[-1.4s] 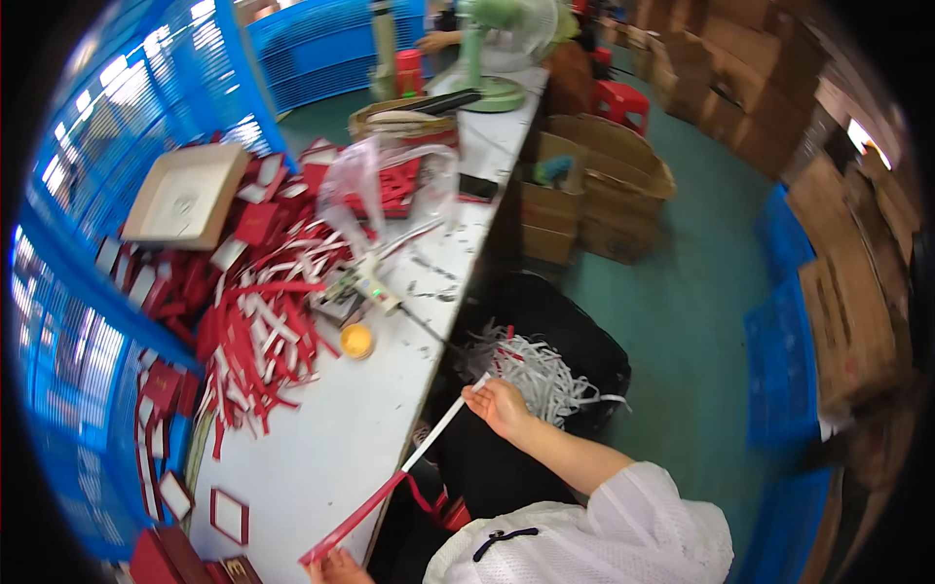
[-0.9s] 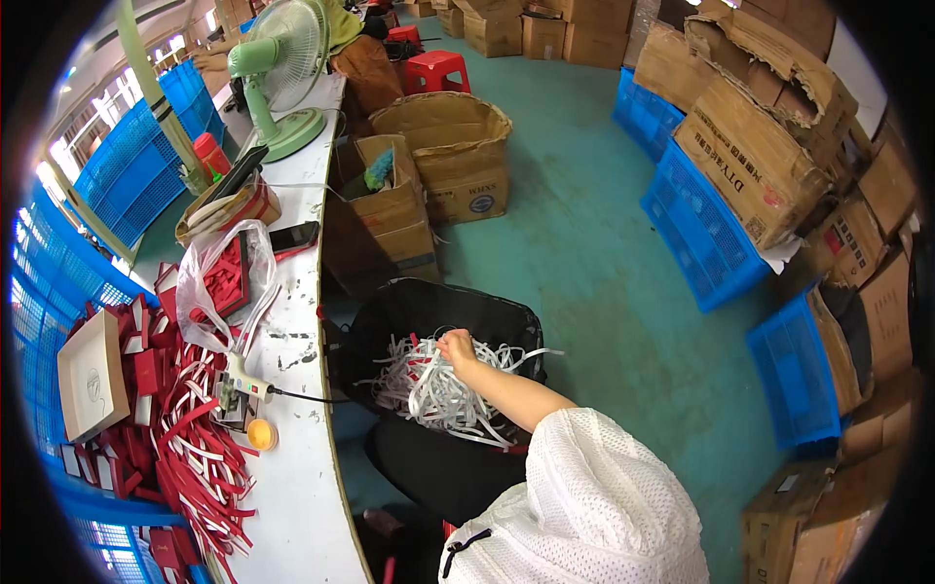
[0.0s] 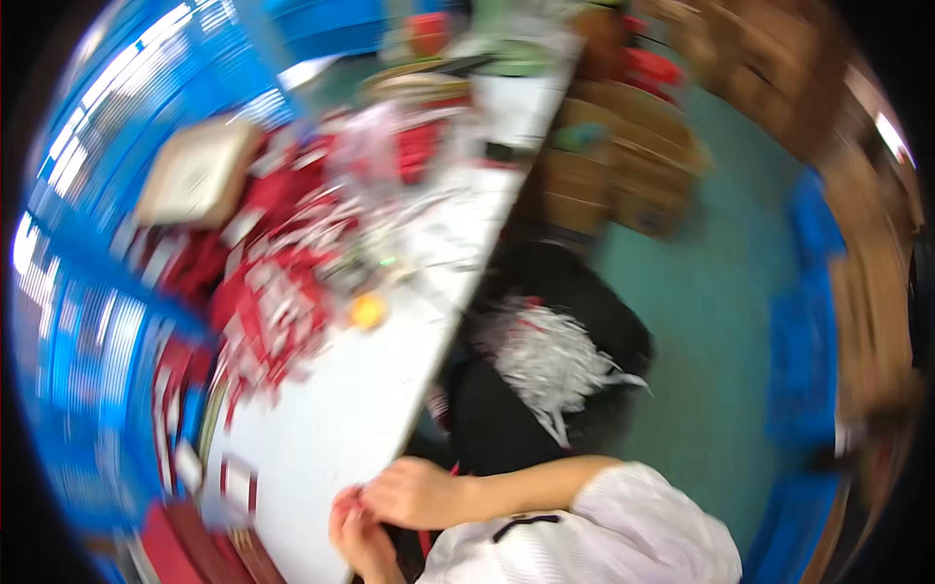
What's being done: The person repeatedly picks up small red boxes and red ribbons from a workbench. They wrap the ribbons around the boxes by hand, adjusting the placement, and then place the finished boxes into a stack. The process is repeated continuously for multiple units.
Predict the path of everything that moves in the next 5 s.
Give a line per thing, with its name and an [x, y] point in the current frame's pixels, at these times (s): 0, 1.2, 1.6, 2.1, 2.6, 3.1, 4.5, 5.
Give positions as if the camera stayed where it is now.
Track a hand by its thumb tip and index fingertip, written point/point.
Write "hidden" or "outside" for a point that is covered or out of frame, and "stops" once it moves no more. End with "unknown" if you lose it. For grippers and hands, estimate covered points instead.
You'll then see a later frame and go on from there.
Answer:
red jewelry box lid with gold lettering: [238, 483] [344, 507] [319, 475] [308, 478] [312, 480] [310, 479] [336, 474] [334, 469]
red ribbon strip: [355, 496] [355, 434] [401, 423] [359, 488] [343, 492] [344, 482] [342, 481] [336, 480]
left hand: [352, 510]/[352, 497] [284, 512]/[310, 488] [317, 499]/[303, 466] [302, 497]/[304, 471] [305, 507]/[304, 474] [324, 486]/[306, 474] [287, 507]/[291, 487] [286, 498]/[285, 486]
right hand: [386, 511]/[382, 504] [368, 490]/[354, 440] [391, 419]/[386, 418] [352, 487]/[366, 489] [354, 490]/[368, 492] [361, 483]/[365, 477] [360, 451]/[347, 445] [357, 454]/[341, 444]

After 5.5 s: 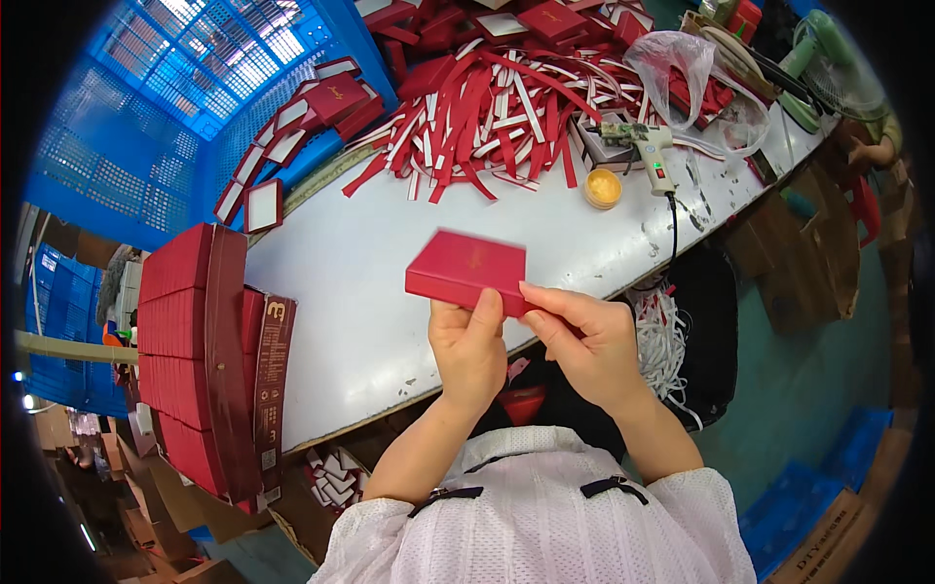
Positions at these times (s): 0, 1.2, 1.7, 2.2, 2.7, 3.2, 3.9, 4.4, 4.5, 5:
red jewelry box lid with gold lettering: [469, 272] [468, 283] [487, 280] [501, 289] [505, 296] [491, 290] [522, 320] [508, 324] [495, 309] [468, 336]
red ribbon strip: [489, 301] [479, 317] [530, 305] [532, 309] [539, 318] [570, 306] [566, 325] hidden hidden hidden
left hand: [484, 290]/[479, 266] [497, 309]/[480, 283] [413, 285]/[442, 261] [418, 296]/[446, 273] [421, 303]/[448, 281] [404, 309]/[440, 286] [483, 297]/[533, 282] [431, 313]/[476, 288] [465, 333]/[461, 288] [479, 343]/[460, 310]
right hand: [536, 318]/[530, 293] [537, 328]/[536, 299] [603, 296]/[598, 277] [606, 296]/[604, 278] [611, 296]/[610, 282] [636, 299]/[646, 238] [576, 334]/[616, 265] [553, 313]/[542, 311] [522, 324]/[522, 327] [491, 319]/[478, 332]

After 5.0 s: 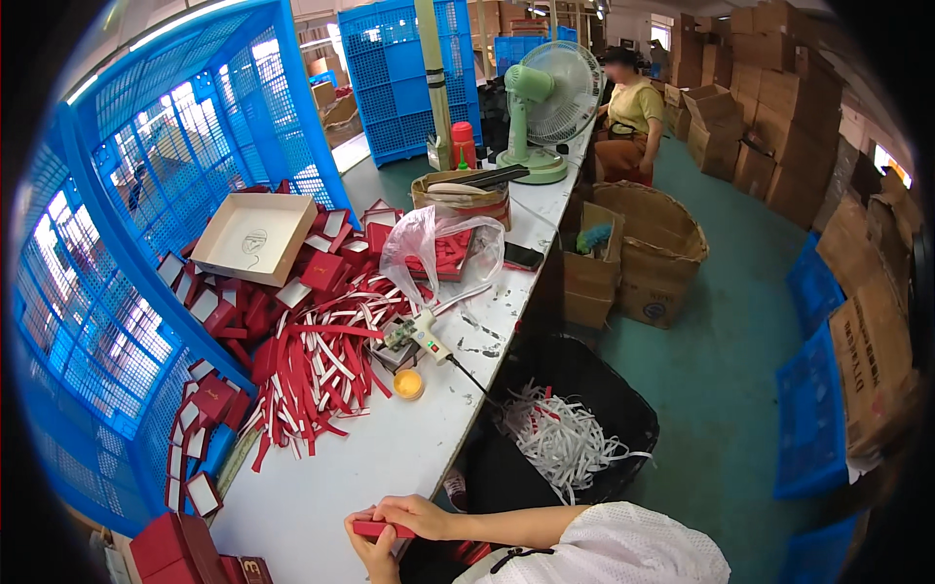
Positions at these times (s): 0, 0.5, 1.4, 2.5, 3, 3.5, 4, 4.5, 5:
red ribbon strip: hidden hidden hidden hidden [352, 421] [335, 441] [344, 491] [401, 485] [443, 456]
white backing paper strip: hidden hidden hidden hidden hidden [331, 439] [344, 491] [400, 481] [439, 452]
right hand: [383, 510]/[384, 523] [389, 513]/[385, 520] [390, 520]/[388, 524] [357, 428]/[351, 412] [364, 428]/[366, 425] [363, 449]/[361, 449] [403, 501]/[398, 501] [426, 469]/[420, 454] [456, 456]/[451, 445]

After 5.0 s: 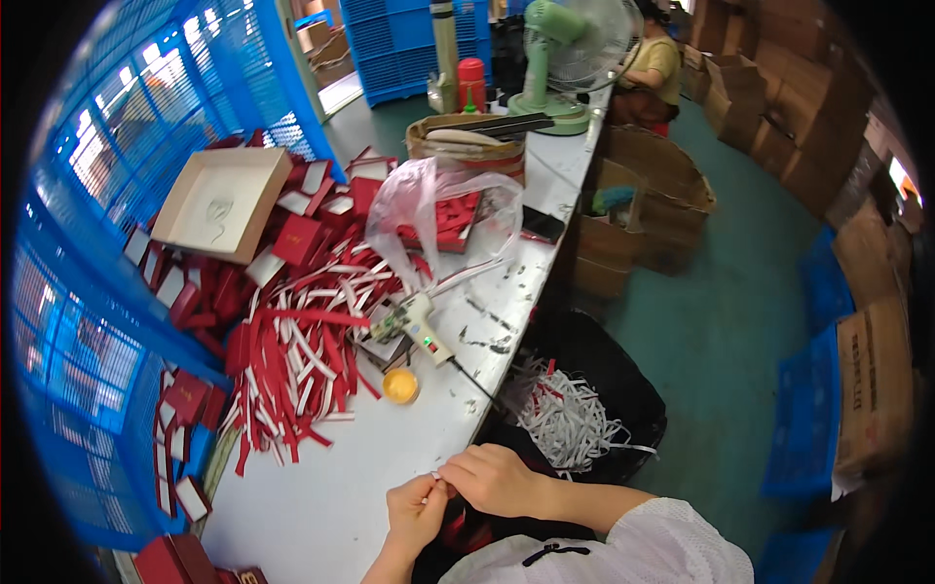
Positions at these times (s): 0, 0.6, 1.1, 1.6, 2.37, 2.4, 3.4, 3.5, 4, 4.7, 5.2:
red ribbon strip: [441, 480] [470, 454] [431, 510] [495, 540] [789, 451] [793, 443] [483, 504] [467, 513] [458, 508] [402, 495] [623, 444]
white backing paper strip: [437, 476] [544, 418] [588, 401] hidden hidden hidden hidden hidden hidden hidden hidden
red jewelry box lid with gold lettering: [187, 396] [187, 396] [187, 396] [187, 396] [187, 396] [187, 396] [187, 396] [187, 396] [196, 390] [353, 514] [414, 503]
left hand: [440, 482]/[449, 487] [392, 478]/[403, 468] [286, 559]/[294, 554] [485, 552]/[495, 540] [452, 507]/[452, 505] [452, 506]/[452, 505] [340, 508]/[342, 506] [277, 481]/[274, 476] [214, 400]/[171, 385] [389, 544]/[328, 496] [362, 519]/[380, 491]
right hand: [456, 483]/[451, 472] [598, 402]/[593, 404] [599, 404]/[613, 392] [507, 540]/[517, 534] [812, 436]/[805, 433] [816, 429]/[808, 426] [485, 511]/[483, 527] [472, 519]/[469, 535] [462, 515]/[458, 531] [382, 533]/[398, 514] [650, 406]/[631, 422]

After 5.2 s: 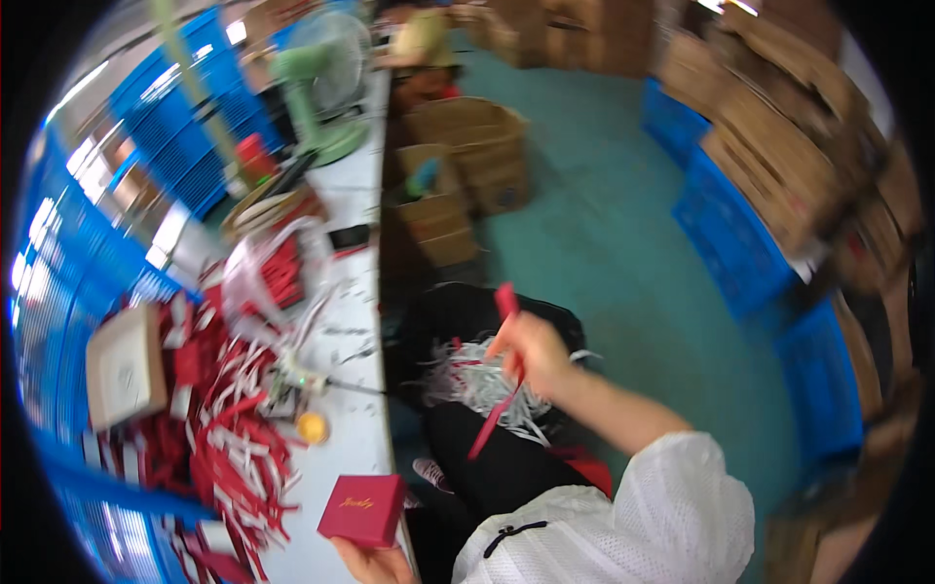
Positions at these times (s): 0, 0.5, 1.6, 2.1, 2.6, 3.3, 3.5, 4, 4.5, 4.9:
red ribbon strip: [510, 365] [726, 279] [375, 514] [367, 517] [368, 508] [365, 493] [365, 493] [361, 495] [368, 491] [360, 495]
red jewelry box lid with gold lettering: [362, 510] [402, 483] [299, 538] [299, 532] [298, 528] [313, 513] [313, 514] [307, 503] [309, 500] [317, 507]
left hand: [331, 543]/[332, 513] [369, 506]/[371, 488] [321, 541]/[319, 512] [339, 524]/[321, 513] [313, 544]/[305, 522] [303, 542]/[317, 499] [300, 525]/[316, 495] [311, 502]/[316, 487] [332, 502]/[325, 484] [311, 528]/[308, 510]
right hand: [512, 319]/[504, 343] [737, 259]/[728, 262] [377, 518]/[407, 509] [385, 516]/[405, 511] [394, 471]/[376, 467] [383, 481]/[362, 473] [385, 481]/[359, 459] [381, 490]/[357, 464] [380, 493]/[362, 471] [386, 458]/[371, 449]

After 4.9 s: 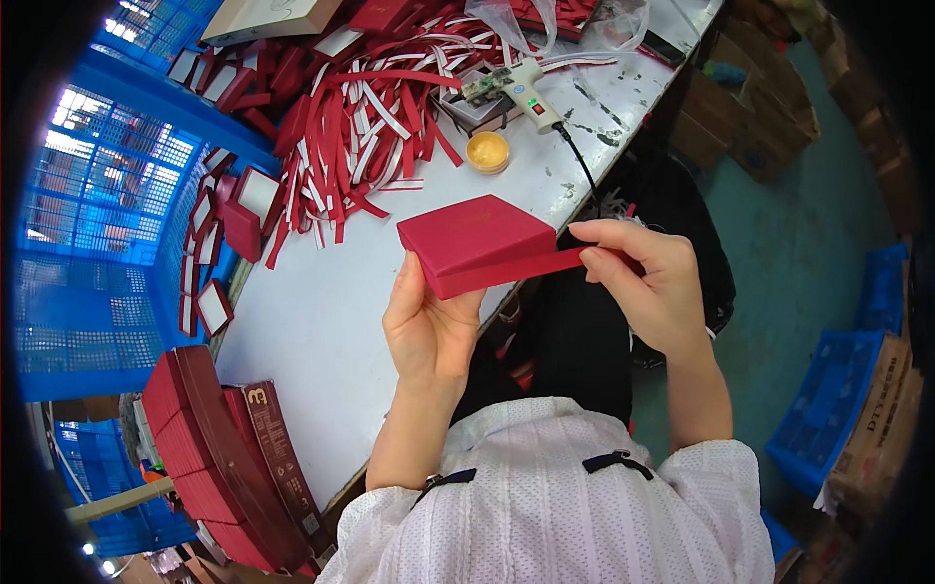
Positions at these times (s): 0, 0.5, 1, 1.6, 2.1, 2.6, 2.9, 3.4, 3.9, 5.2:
red ribbon strip: [519, 269] [502, 276] [512, 273] [518, 285] [543, 316] [518, 324] hidden hidden hidden hidden
red jewelry box lid with gold lettering: [476, 244] [479, 251] [489, 233] [485, 259] [500, 283] [484, 317] [433, 306] [423, 373] [204, 569] hidden
red ribbon strip with white backing: hidden hidden hidden hidden hidden hidden hidden hidden [319, 202] [442, 296]
left hand: [405, 258]/[425, 234] [441, 257]/[467, 239] [457, 241]/[483, 220] [398, 261]/[436, 242] [459, 260]/[508, 238] [429, 283]/[476, 268] [403, 336]/[391, 279] [420, 393]/[410, 392] outside/[210, 579] [424, 285]/[435, 293]
right hand: [592, 256]/[585, 232] [565, 271]/[557, 251] [553, 276]/[558, 248] [580, 263]/[577, 230] [564, 287]/[580, 264] [564, 239]/[583, 207] [452, 308]/[462, 328] [383, 154]/[387, 129] [327, 205]/[327, 200] [473, 304]/[469, 267]

